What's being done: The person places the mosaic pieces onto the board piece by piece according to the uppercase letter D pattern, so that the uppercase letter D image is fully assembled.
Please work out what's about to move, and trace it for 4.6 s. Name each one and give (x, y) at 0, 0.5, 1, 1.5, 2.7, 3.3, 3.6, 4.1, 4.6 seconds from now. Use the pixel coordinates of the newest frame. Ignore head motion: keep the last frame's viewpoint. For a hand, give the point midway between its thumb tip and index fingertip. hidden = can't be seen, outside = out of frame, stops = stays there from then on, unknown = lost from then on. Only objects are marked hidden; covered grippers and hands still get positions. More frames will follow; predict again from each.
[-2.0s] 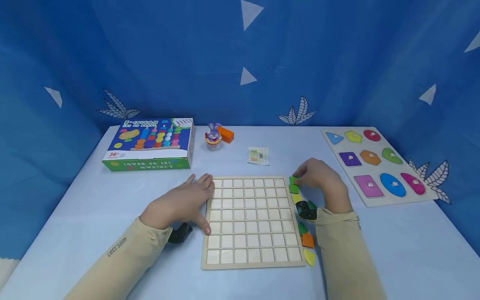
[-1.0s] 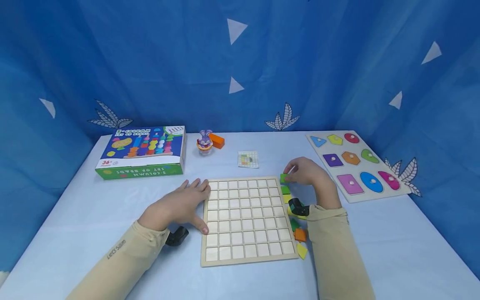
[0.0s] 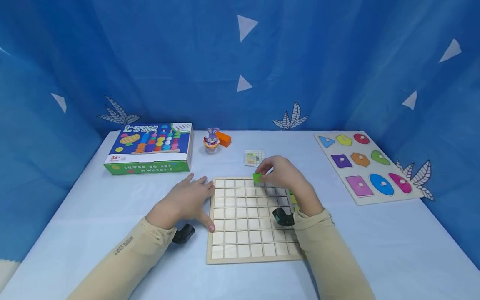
green square mosaic tile: (257, 178) (233, 187) (230, 191) stops
right hand: (257, 178) (233, 188) (229, 194) (229, 195) (239, 186) (277, 178) (288, 183) (295, 192) (297, 193)

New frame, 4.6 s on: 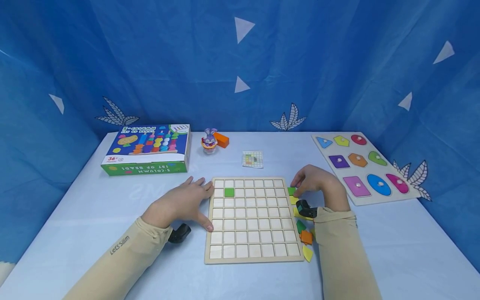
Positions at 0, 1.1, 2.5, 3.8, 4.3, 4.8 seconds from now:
green square mosaic tile: (293, 191) (291, 191) (248, 190) (240, 192) stops
right hand: (294, 193) (294, 191) (250, 191) (240, 196) stops

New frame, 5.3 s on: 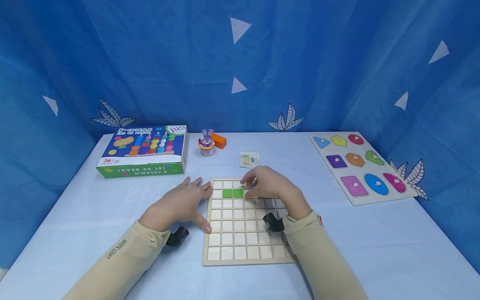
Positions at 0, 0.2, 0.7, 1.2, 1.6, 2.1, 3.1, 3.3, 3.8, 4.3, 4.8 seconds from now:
yellow square mosaic tile: hidden (293, 201) (293, 201) (293, 201) (293, 201) (293, 200) (269, 191) (263, 189) (252, 192) stops
right hand: (243, 192) (255, 185) (286, 188) (295, 202) (296, 202) (296, 200) (271, 190) (266, 189) (253, 192) (252, 197) (251, 196)

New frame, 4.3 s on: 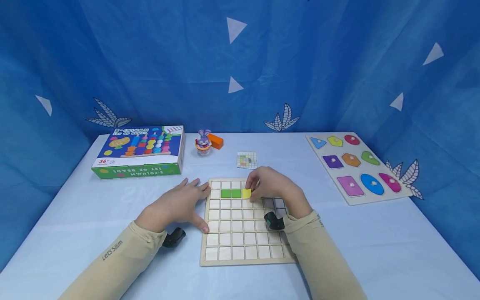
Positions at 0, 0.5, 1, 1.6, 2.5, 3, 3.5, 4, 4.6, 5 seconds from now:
yellow square mosaic tile: (294, 213) (294, 213) (294, 213) (294, 213) (296, 213) (296, 213) (296, 210) (284, 196) (250, 192) (233, 201)
right hand: (248, 197) (248, 197) (247, 196) (282, 209) (296, 217) (297, 217) (298, 213) (286, 198) (250, 194) (233, 204)

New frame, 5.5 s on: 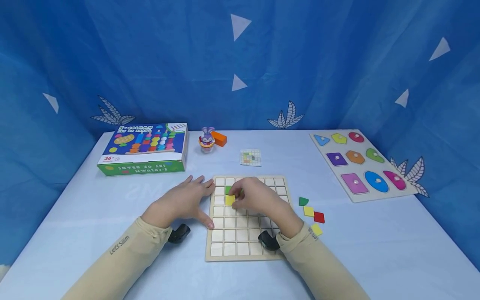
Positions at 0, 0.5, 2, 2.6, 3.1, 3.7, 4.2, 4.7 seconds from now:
yellow square mosaic tile: (308, 211) (308, 211) (308, 211) (308, 211) (306, 211) (307, 209) (304, 201) (288, 194)
right hand: (229, 204) (229, 204) (278, 199) (312, 209) (313, 211) (312, 207) (306, 203) (289, 194)

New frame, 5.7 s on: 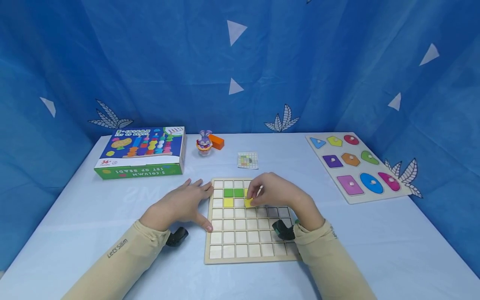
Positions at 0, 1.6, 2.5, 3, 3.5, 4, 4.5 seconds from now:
yellow square mosaic tile: (248, 203) (228, 213) stops
right hand: (249, 206) (228, 216) (236, 212) (277, 214) (311, 240) (314, 240) (316, 237)

